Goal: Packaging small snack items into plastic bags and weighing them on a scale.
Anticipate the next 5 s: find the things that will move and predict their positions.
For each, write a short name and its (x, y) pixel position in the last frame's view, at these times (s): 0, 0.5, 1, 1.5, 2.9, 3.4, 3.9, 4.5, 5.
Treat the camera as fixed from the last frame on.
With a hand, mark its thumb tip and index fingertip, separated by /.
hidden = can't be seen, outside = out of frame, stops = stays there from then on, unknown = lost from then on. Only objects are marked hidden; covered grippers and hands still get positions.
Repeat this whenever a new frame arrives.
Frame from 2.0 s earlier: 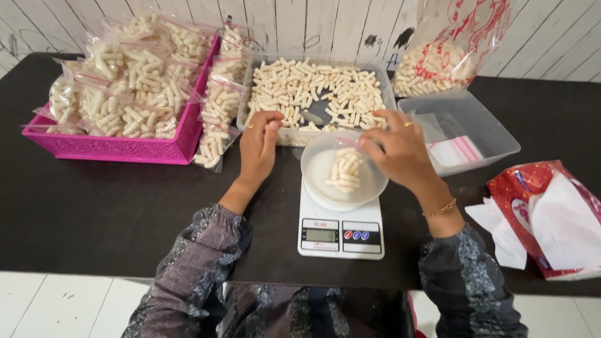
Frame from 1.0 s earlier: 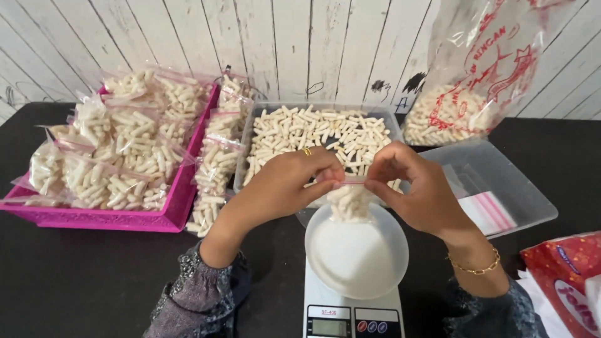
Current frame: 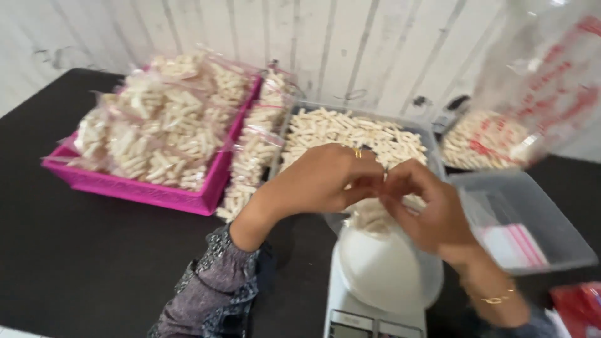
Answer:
small zip bag filled with white snack sticks: (370, 213) (252, 131) stops
small clear zip bag with pink seal: hidden hidden hidden hidden (508, 157) (417, 125) (420, 121) (416, 127) (412, 126)
left hand: (376, 197)/(378, 190) (167, 48)/(186, 44) (308, 102)/(303, 111) (465, 188)/(464, 183) (508, 164)/(505, 148) (411, 124)/(417, 119) (420, 136)/(414, 116) (415, 132)/(416, 120) (413, 133)/(414, 123)
right hand: (382, 198)/(385, 183) (255, 105)/(251, 98) (353, 119)/(357, 135) (474, 218)/(470, 201) (510, 172)/(521, 172) (398, 141)/(418, 129) (400, 148)/(425, 128) (404, 141)/(413, 129) (409, 133)/(411, 129)

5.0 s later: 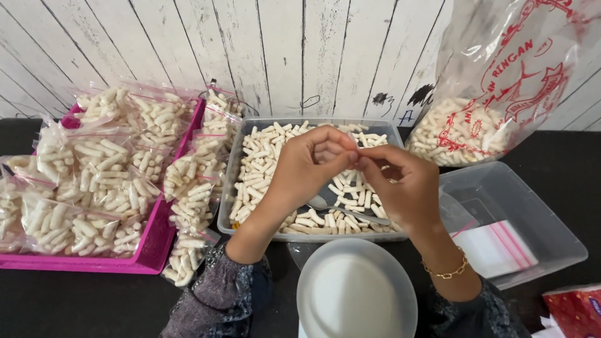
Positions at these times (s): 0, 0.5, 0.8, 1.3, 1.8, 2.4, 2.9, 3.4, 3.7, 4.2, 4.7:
small clear zip bag with pink seal: (357, 150) (348, 169) (344, 173) (346, 182) (343, 182) (287, 151) (278, 145) (281, 146) (296, 160) (293, 162) (291, 156)
metal spoon: (331, 207) (331, 207) (331, 207) (331, 207) (331, 207) (330, 196) (320, 184) (341, 182) (337, 146) (311, 150) (356, 212)
left hand: (358, 159)/(358, 147) (341, 171)/(342, 159) (359, 184)/(370, 130) (364, 204)/(360, 153) (352, 194)/(346, 164) (311, 159)/(290, 146) (302, 151)/(280, 141) (301, 156)/(281, 140) (313, 171)/(299, 153) (316, 174)/(301, 157) (312, 166)/(296, 150)
right hand: (355, 158)/(357, 153) (363, 158)/(360, 158) (367, 164)/(349, 167) (357, 190)/(349, 176) (343, 182)/(339, 174) (353, 195)/(355, 199) (320, 187)/(317, 185) (369, 185)/(364, 183) (363, 145)/(361, 152) (348, 148)/(349, 155) (357, 217)/(355, 212)

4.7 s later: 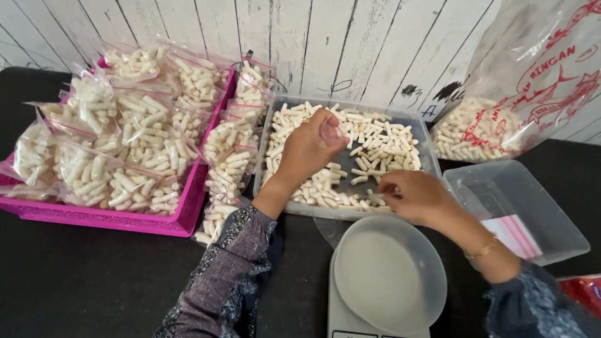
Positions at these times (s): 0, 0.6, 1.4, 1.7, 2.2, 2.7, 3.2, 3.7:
small clear zip bag with pink seal: (330, 132) (329, 132) (323, 126) (322, 124) (321, 124) (337, 141) (328, 132) (327, 131)
metal spoon: (374, 196) (376, 167) (371, 146) (347, 188) (361, 175) (357, 131) (381, 152) (353, 198)
left hand: (350, 144)/(335, 127) (346, 143)/(332, 131) (346, 135)/(324, 118) (345, 134)/(324, 115) (342, 134)/(321, 115) (367, 160)/(355, 135) (351, 140)/(336, 123) (352, 139)/(336, 122)
right hand: (384, 198)/(380, 194) (414, 165)/(409, 169) (399, 152)/(399, 158) (356, 185)/(351, 184) (394, 180)/(388, 175) (379, 132)/(383, 138) (419, 163)/(414, 156) (370, 197)/(362, 195)

